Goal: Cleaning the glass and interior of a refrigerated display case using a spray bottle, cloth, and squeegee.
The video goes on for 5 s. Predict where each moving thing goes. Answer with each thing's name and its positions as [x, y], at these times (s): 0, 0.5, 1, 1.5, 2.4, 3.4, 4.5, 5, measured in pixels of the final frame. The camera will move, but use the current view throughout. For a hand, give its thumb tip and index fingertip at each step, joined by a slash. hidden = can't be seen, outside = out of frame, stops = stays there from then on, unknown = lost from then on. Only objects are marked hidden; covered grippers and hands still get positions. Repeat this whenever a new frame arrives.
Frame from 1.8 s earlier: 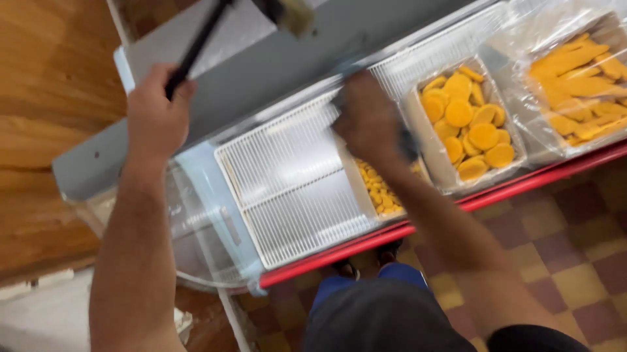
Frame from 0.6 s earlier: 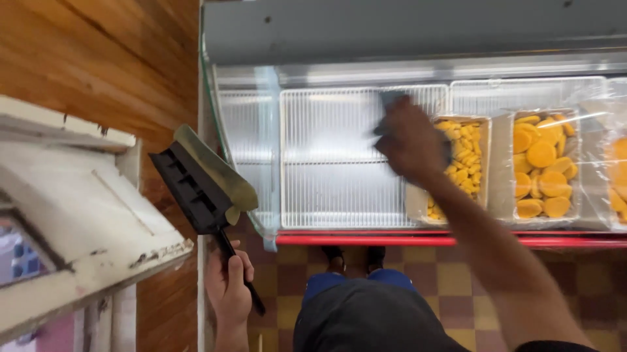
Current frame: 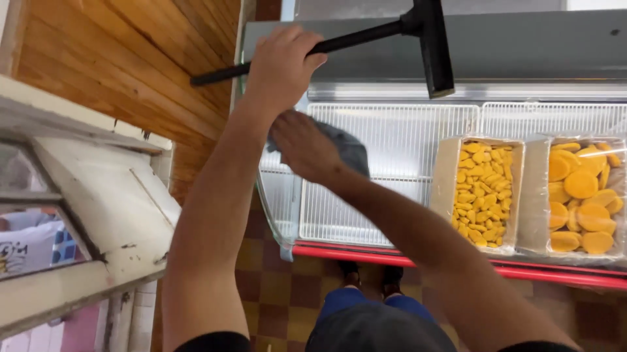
black squeegee with sponge head: [358, 38] [381, 34] [366, 34] hidden hidden hidden hidden hidden
blue-grey cleaning cloth: [331, 147] [552, 158] [404, 131] [317, 117] hidden [347, 183] [439, 250] [437, 246]
left hand: [325, 55]/[322, 42] [341, 56]/[338, 33] [330, 55]/[307, 11] [265, 243]/[268, 230] [348, 344]/[346, 329] outside/[344, 346] outside outside
right hand: [281, 158]/[269, 126] [523, 157]/[539, 137] [354, 135]/[366, 105] [265, 125]/[255, 104] unknown

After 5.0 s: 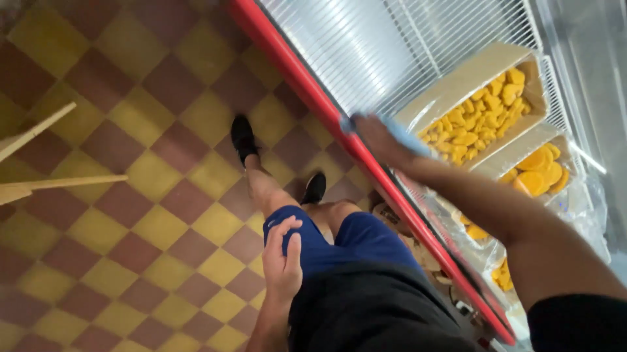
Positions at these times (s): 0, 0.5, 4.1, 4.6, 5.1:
blue-grey cleaning cloth: [394, 134] outside [499, 225] [477, 192] [385, 138]
left hand: [293, 236]/[299, 223] [314, 229]/[318, 218] [145, 35]/[168, 26] outside [200, 31]/[219, 34]
right hand: [360, 138]/[354, 120] outside [496, 221]/[510, 231] [495, 175]/[511, 194] unknown

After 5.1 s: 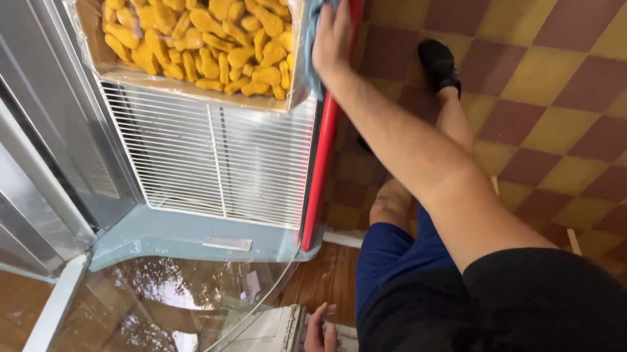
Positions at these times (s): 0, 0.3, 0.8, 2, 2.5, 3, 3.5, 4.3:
blue-grey cleaning cloth: [292, 111] [312, 149] hidden [305, 145] outside outside outside hidden
left hand: [329, 325]/[325, 305] [322, 328]/[319, 308] [329, 324]/[333, 301] outside/[324, 344] outside [116, 339]/outside outside unknown

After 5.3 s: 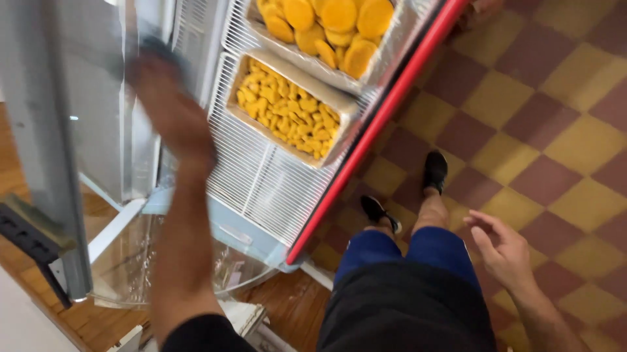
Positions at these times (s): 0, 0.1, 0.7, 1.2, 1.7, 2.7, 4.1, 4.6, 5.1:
blue-grey cleaning cloth: [167, 78] [145, 40] [330, 155] [333, 77] [347, 153] [248, 285] [112, 9] [321, 121] [257, 212]
left hand: [167, 84]/[161, 63] [161, 45]/[140, 6] [338, 166]/[353, 151] [350, 82]/[379, 52] [360, 171]/[364, 154] [265, 287]/[268, 279] [146, 26]/outside [342, 124]/[349, 117] [274, 211]/[278, 200]
right hand: [474, 228]/[469, 213] [481, 229]/[476, 215] [465, 250]/[462, 238] [463, 259]/[460, 248] [457, 271]/[454, 259] [384, 279]/[381, 269] [441, 285]/[441, 270] [508, 254]/[502, 235] [495, 193]/[489, 176]

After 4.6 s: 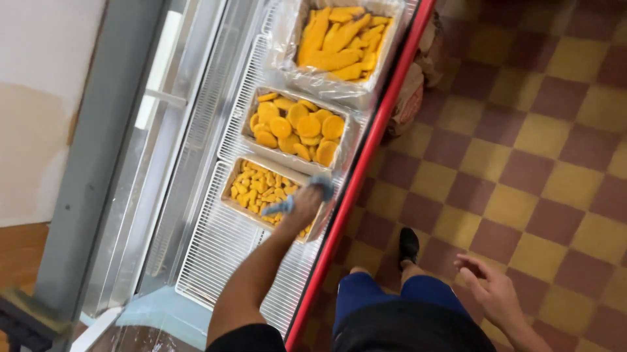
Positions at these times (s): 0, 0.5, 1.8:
blue-grey cleaning cloth: [302, 196] [252, 281] [76, 97]
left hand: [318, 197]/[323, 190] [267, 276]/[270, 270] [105, 37]/[88, 47]
right hand: [464, 271]/[456, 260] [435, 221]/[429, 213] outside

